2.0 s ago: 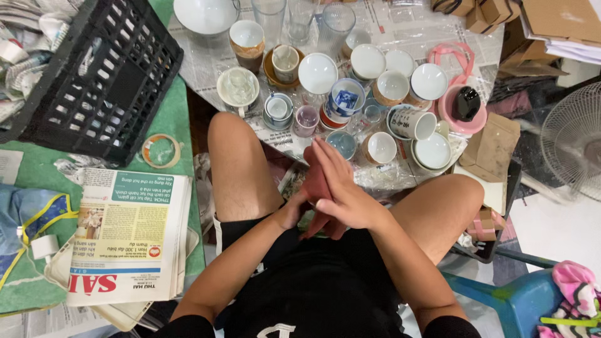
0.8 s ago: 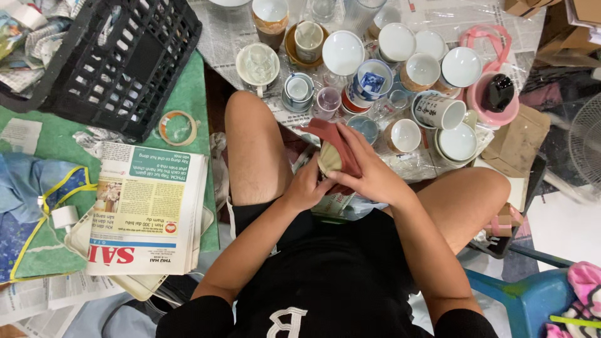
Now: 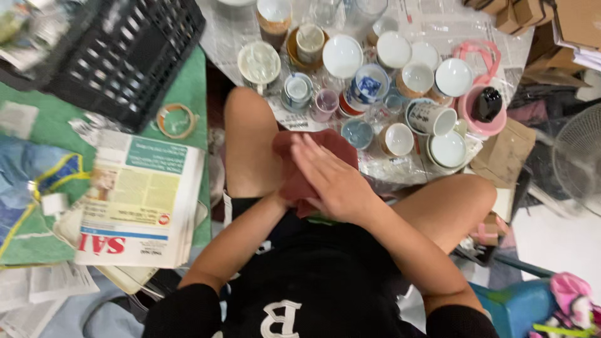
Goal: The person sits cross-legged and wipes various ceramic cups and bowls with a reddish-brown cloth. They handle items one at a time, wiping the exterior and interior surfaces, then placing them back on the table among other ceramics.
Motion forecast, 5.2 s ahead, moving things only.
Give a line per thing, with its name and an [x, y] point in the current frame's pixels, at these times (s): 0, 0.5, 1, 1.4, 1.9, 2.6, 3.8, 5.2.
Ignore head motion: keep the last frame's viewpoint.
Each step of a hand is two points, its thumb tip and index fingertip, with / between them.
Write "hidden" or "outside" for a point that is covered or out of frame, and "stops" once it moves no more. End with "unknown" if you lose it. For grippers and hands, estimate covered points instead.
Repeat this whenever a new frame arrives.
reddish-brown cloth: [302, 167] [333, 162] [354, 153] [364, 174] [358, 149] [356, 154] [315, 154] [325, 181]
cream ribbed ceramic cup: hidden hidden [345, 162] [359, 158] [348, 164] [343, 167] hidden hidden
left hand: [303, 169]/[310, 132] [315, 161]/[335, 165] [341, 183]/[344, 172] [342, 174]/[340, 152] [337, 165]/[342, 154] [329, 155]/[345, 158] [317, 159]/[331, 146] [335, 178]/[350, 140]
right hand: [303, 203]/[296, 151] [335, 192]/[341, 180] [348, 185]/[357, 175] [350, 179]/[358, 167] [348, 182]/[363, 179] [341, 191]/[350, 178] [315, 180]/[324, 125] [334, 197]/[333, 136]

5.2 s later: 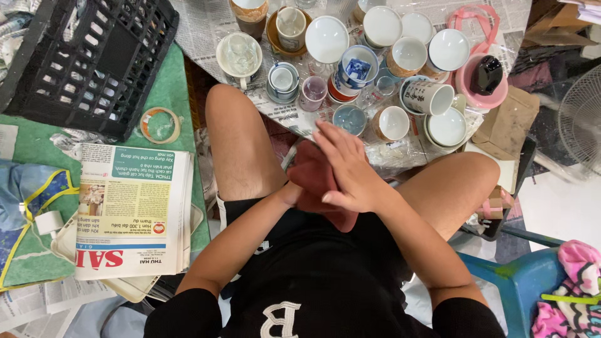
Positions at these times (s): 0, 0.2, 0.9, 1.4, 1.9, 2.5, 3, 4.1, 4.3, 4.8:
reddish-brown cloth: [315, 178] [314, 183] [325, 175] [326, 172] [338, 166] [347, 177] [353, 174] [328, 170] [329, 165] [337, 166]
left hand: [326, 172]/[339, 130] [333, 184]/[333, 140] [334, 181]/[342, 165] [334, 183]/[344, 160] [333, 166]/[343, 149] [341, 186]/[349, 153] [346, 187]/[346, 149] [334, 168]/[340, 150] [332, 176]/[335, 158] [337, 179]/[335, 155]
right hand: [323, 198]/[318, 131] [311, 206]/[299, 148] [345, 171]/[330, 129] [354, 159]/[347, 116] [352, 154]/[368, 111] [345, 192]/[341, 178] [355, 163]/[347, 156] [325, 179]/[340, 124] [338, 170]/[351, 118] [351, 170]/[354, 119]

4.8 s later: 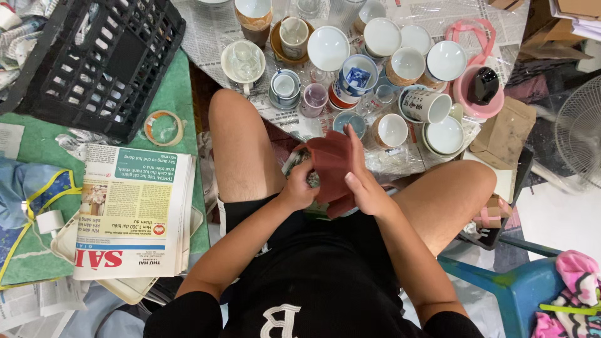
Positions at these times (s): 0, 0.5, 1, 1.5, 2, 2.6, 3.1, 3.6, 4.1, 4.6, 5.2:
reddish-brown cloth: [333, 171] [320, 180] [316, 163] [317, 149] [320, 173] [320, 170] [303, 165] [306, 161] [313, 155] [317, 148] [305, 172]
left hand: [333, 184]/[331, 160] [322, 163]/[334, 154] [320, 169]/[321, 147] [311, 156]/[315, 136] [316, 158]/[326, 144] [325, 171]/[331, 150] [316, 155]/[320, 136] [315, 153]/[321, 135] [313, 150]/[317, 131] [311, 161]/[314, 145] [314, 159]/[327, 149]
right hand: [347, 175]/[350, 126] [313, 204]/[309, 145] [316, 182]/[330, 126] [320, 180]/[324, 166] [320, 209]/[333, 140] [333, 180]/[331, 130] [330, 195]/[320, 165] [332, 192]/[325, 175] [332, 186]/[333, 173] [332, 181]/[329, 168] [323, 194]/[325, 172]

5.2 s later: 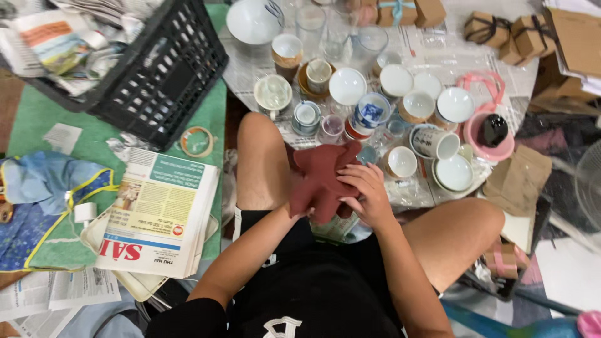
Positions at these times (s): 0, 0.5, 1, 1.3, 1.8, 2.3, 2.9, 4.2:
reddish-brown cloth: [322, 178] [341, 171] [347, 179] [338, 179] [339, 171] stops
left hand: [332, 168]/[345, 160] [332, 174]/[332, 158] [348, 189]/[345, 156] [344, 179]/[354, 162] [326, 173]/[333, 169] [338, 183]/[334, 159] [322, 166]/[337, 163] [338, 182]/[332, 157]
right hand: [337, 200]/[341, 179] [351, 196]/[351, 188] [354, 194]/[356, 187] [350, 199]/[350, 193] [355, 194]/[354, 189] [352, 192]/[357, 186] stops

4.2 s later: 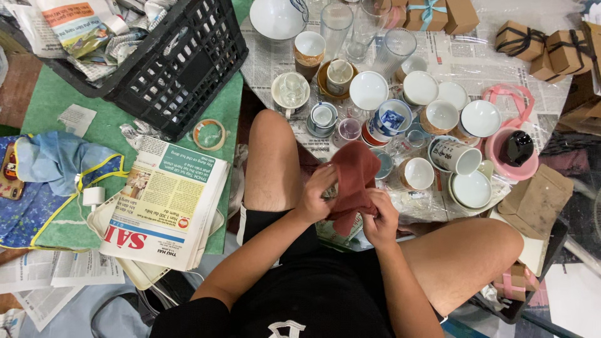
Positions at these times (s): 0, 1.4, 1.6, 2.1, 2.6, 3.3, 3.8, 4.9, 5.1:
reddish-brown cloth: [353, 183] [342, 186] [345, 194] [340, 196] [343, 201] [333, 195] [329, 198] [331, 204] [331, 206]
cream ribbed ceramic cup: hidden hidden [335, 182] [335, 177] [329, 174] [323, 170] [321, 178] hidden hidden
left hand: [347, 194]/[343, 169] [327, 172]/[349, 171] [326, 174]/[350, 176] [333, 188]/[353, 186] [346, 206]/[354, 187] [312, 166]/[342, 168] [333, 207]/[342, 167] [349, 204]/[351, 181] [339, 190]/[347, 174]
right hand: [360, 205]/[365, 197] [342, 217]/[364, 173] [332, 217]/[353, 158] [330, 211]/[347, 153] [345, 198]/[352, 153] [329, 209]/[341, 153] [321, 207]/[339, 152] [326, 182]/[335, 145] [319, 184]/[333, 145]

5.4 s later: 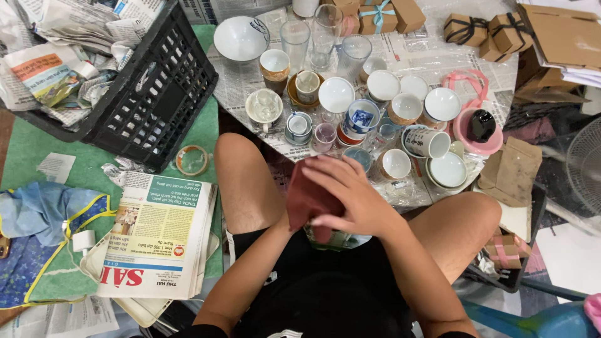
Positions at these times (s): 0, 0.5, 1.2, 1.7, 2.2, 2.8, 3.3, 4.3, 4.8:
reddish-brown cloth: [310, 195] [316, 212] [320, 205] [333, 196] [331, 199] [335, 201] [343, 210] [324, 200] [333, 192]
cream ribbed ceramic cup: hidden hidden [314, 184] [335, 181] hidden hidden hidden hidden hidden
left hand: [317, 184]/[326, 165] [328, 207]/[332, 192] [332, 209]/[334, 198] [337, 211]/[334, 198] [339, 206]/[337, 180] [338, 198]/[345, 180] [347, 209]/[358, 192] [333, 214]/[336, 180] [334, 180]/[345, 164]
right hand: [318, 218]/[313, 168] [336, 237]/[324, 196] [325, 224]/[335, 214] [331, 214]/[348, 212] [340, 207]/[346, 202] [348, 197]/[346, 198] [362, 169]/[368, 169] [335, 202]/[337, 164] [333, 210]/[342, 178]

